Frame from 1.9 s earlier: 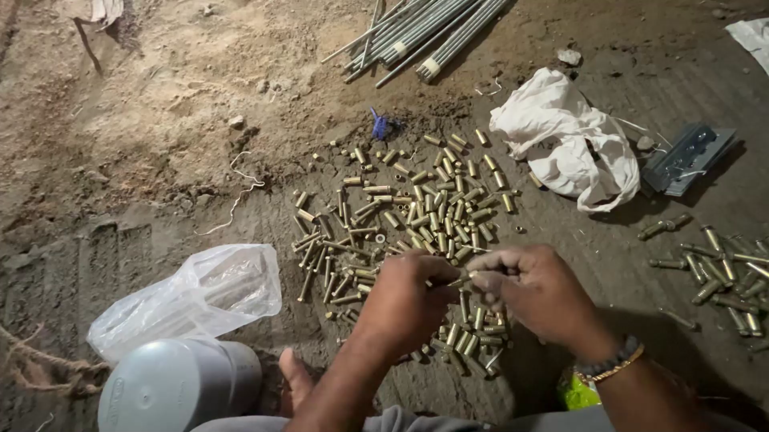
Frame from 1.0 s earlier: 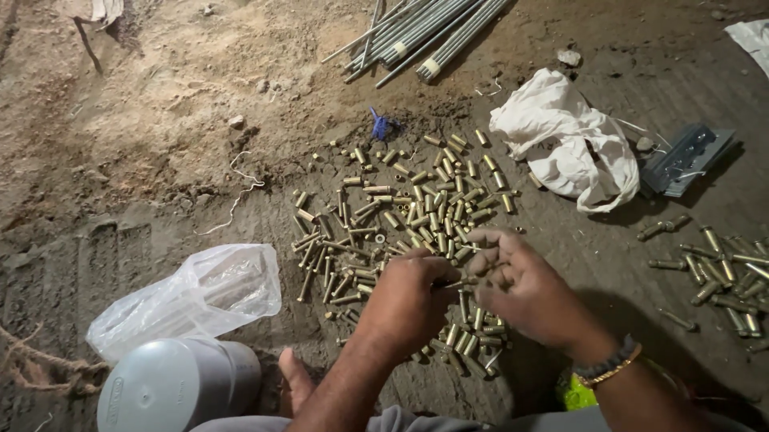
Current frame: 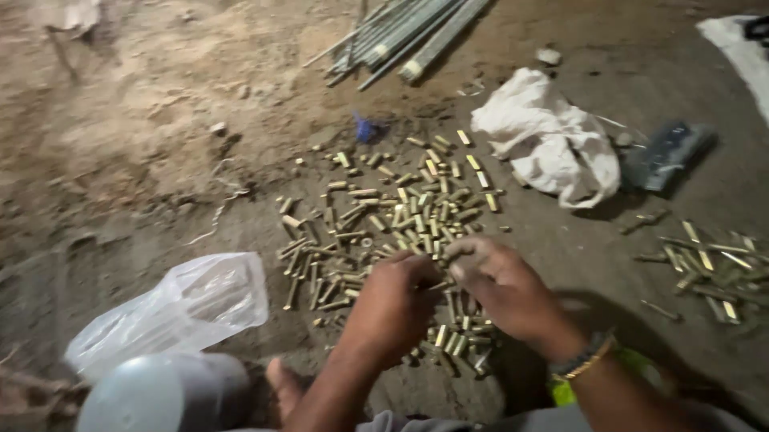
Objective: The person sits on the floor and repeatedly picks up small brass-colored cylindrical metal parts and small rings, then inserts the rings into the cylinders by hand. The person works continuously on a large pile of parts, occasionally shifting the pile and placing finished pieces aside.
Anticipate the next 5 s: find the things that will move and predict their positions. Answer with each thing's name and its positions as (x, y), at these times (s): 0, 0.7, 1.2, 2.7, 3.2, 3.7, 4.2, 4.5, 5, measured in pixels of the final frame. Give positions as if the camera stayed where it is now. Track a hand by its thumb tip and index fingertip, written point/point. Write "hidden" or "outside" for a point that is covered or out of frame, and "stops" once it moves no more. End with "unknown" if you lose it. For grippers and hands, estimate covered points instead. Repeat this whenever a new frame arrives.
brass cylindrical sleeve: hidden hidden hidden hidden hidden hidden (442, 250) (426, 261) (422, 258)
left hand: (439, 292)/(436, 281) (433, 292)/(422, 249) (353, 226)/(338, 220) (301, 253)/(299, 266) (341, 302)/(331, 304) (371, 311)/(371, 308) (395, 319)/(388, 317) (384, 268)/(382, 266) (391, 262)/(394, 265)
right hand: (454, 272)/(447, 258) (510, 262)/(513, 265) (450, 295)/(456, 282) (419, 297)/(409, 271) (411, 300)/(414, 287) (443, 251)/(443, 256) (442, 247)/(441, 251) (433, 262)/(431, 252) (434, 263)/(428, 248)

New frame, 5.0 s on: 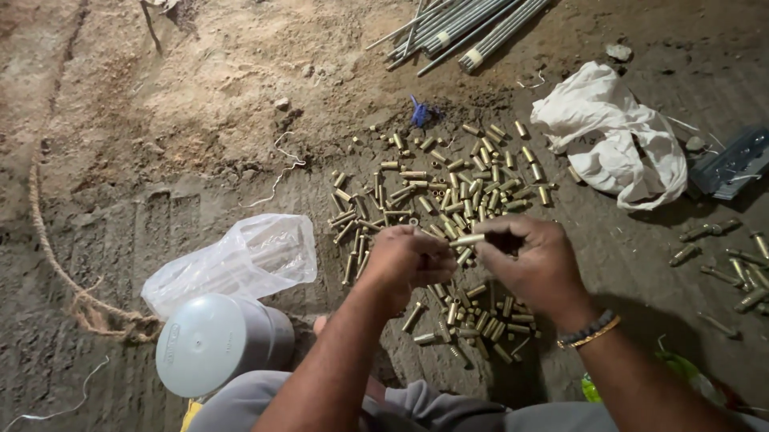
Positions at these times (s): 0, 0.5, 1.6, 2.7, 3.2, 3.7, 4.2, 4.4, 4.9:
brass cylindrical sleeve: (470, 240) (470, 251) (458, 246) (460, 251) stops
brass hex bolt: (442, 246) (457, 249) (444, 250) (445, 255) (446, 257) stops
left hand: (436, 242)/(439, 245) (458, 256)/(461, 238) (445, 255)/(442, 252) (442, 260)/(445, 261) (442, 259)/(445, 260) (444, 263)/(445, 260) (448, 265)/(447, 263) stops
right hand: (481, 246)/(477, 231) (478, 244)/(484, 257) (467, 247)/(461, 232) (470, 248)/(466, 216) (470, 260)/(469, 217) (474, 242)/(472, 222) (470, 254)/(466, 221) (469, 261)/(462, 219) (470, 252)/(466, 237)

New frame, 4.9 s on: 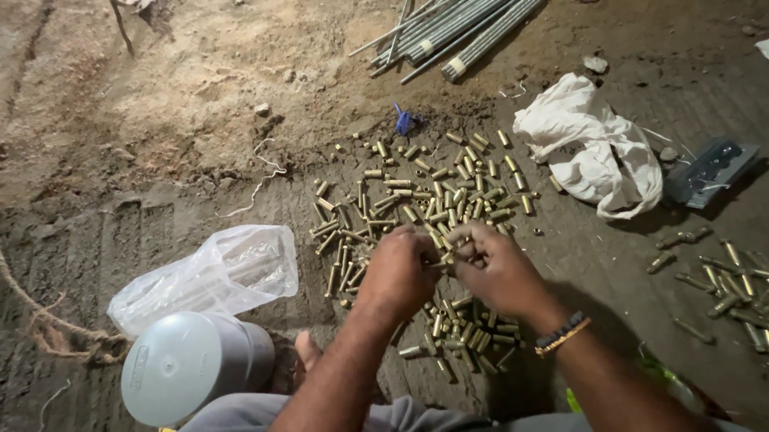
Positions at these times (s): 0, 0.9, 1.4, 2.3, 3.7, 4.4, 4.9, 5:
brass cylindrical sleeve: hidden hidden hidden (461, 272) (478, 246) hidden hidden hidden
left hand: (435, 271)/(436, 268) (426, 253)/(415, 239) (371, 229)/(360, 227) (430, 307)/(409, 304) (356, 256)/(369, 233) (305, 195)/(314, 182) (355, 219)/(367, 212) (357, 216)/(373, 210)
right hand: (454, 256)/(450, 242) (564, 250)/(576, 242) (426, 332)/(430, 306) (469, 275)/(468, 265) (481, 248)/(478, 247) (390, 231)/(398, 230) (390, 209)/(390, 217) (397, 215)/(394, 222)

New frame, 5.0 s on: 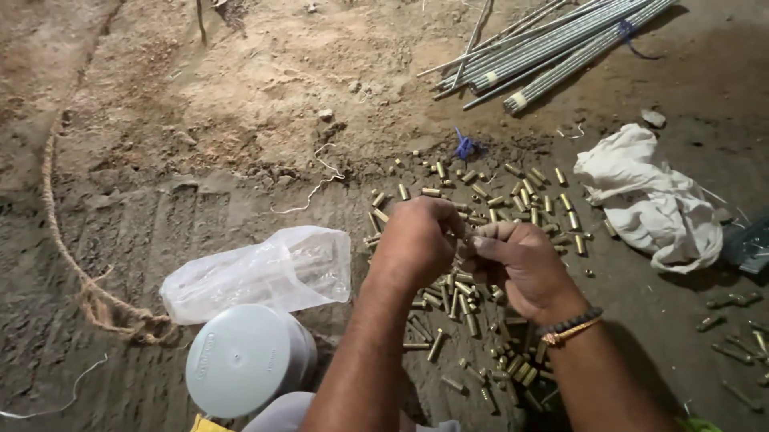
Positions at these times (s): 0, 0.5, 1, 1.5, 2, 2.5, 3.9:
brass hex bolt: (459, 239) (513, 256) (548, 274) (515, 275) (527, 284) (530, 281) (506, 270)
left hand: (444, 236)/(459, 232) (521, 272)/(510, 263) (550, 278)/(548, 276) (510, 285)/(509, 282) (531, 291)/(521, 287) (546, 301)/(532, 265) (511, 281)/(504, 274)
right hand: (479, 239)/(472, 246) (527, 265)/(523, 252) (569, 287)/(553, 275) (520, 331)/(519, 317) (552, 272)/(548, 255) (536, 284)/(532, 280) (510, 346)/(515, 341)

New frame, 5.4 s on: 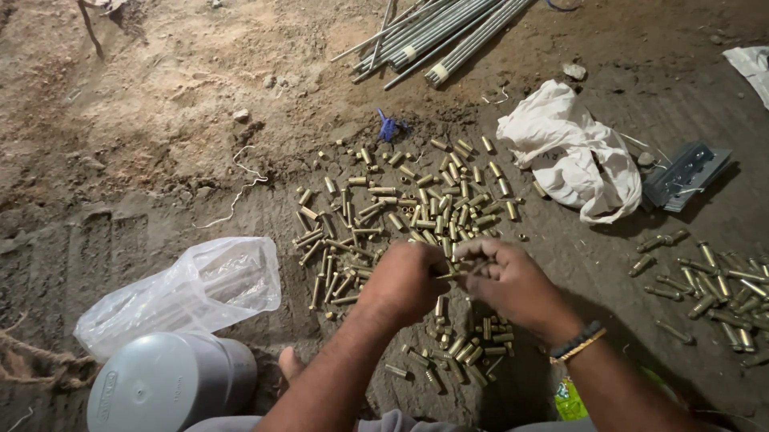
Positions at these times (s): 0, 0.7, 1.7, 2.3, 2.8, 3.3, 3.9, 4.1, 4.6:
left hand: (445, 284)/(446, 281) (446, 286)/(444, 284) (448, 289)/(445, 284) (445, 290)/(444, 284) (467, 293)/(454, 279) (383, 223)/(375, 214) (275, 210)/(269, 207) (290, 227)/(287, 221) (306, 241)/(298, 235)
right hand: (462, 278)/(454, 258) (461, 279)/(457, 245) (467, 262)/(461, 258) (460, 281)/(455, 251) (461, 262)/(460, 277) (553, 246)/(569, 229) (447, 313)/(448, 299) (443, 313)/(454, 300) (442, 306)/(450, 294)

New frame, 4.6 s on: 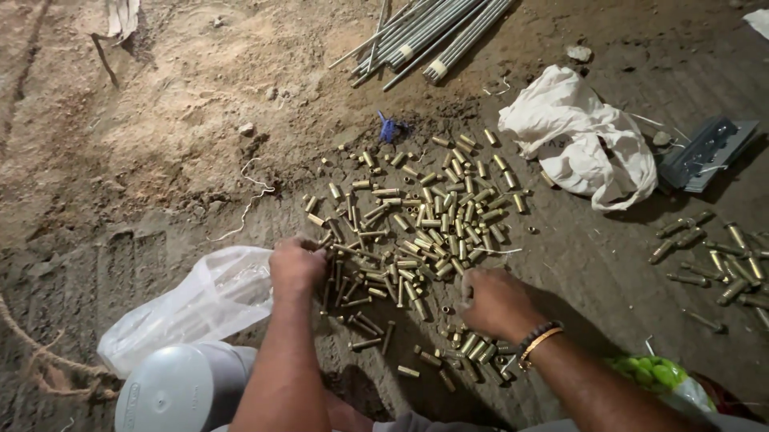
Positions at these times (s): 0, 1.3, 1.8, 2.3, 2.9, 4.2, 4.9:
brass hex bolt: hidden (417, 275) (435, 272) (436, 264) (445, 261) (447, 268) (445, 274)
brass cylindrical sleeve: hidden (454, 246) (455, 257) (455, 266) (461, 262) (458, 265) (457, 271)
left hand: (322, 251)/(314, 246) (418, 281)/(414, 278) (438, 280)/(434, 279) (441, 267)/(441, 268) (453, 269)/(445, 271) (452, 282)/(448, 276) (448, 283)/(447, 281)
right hand: (463, 310)/(470, 297) (453, 261)/(446, 239) (455, 264)/(456, 242) (461, 269)/(453, 256) (479, 247)/(468, 242) (468, 266)/(463, 262) (463, 268)/(462, 256)

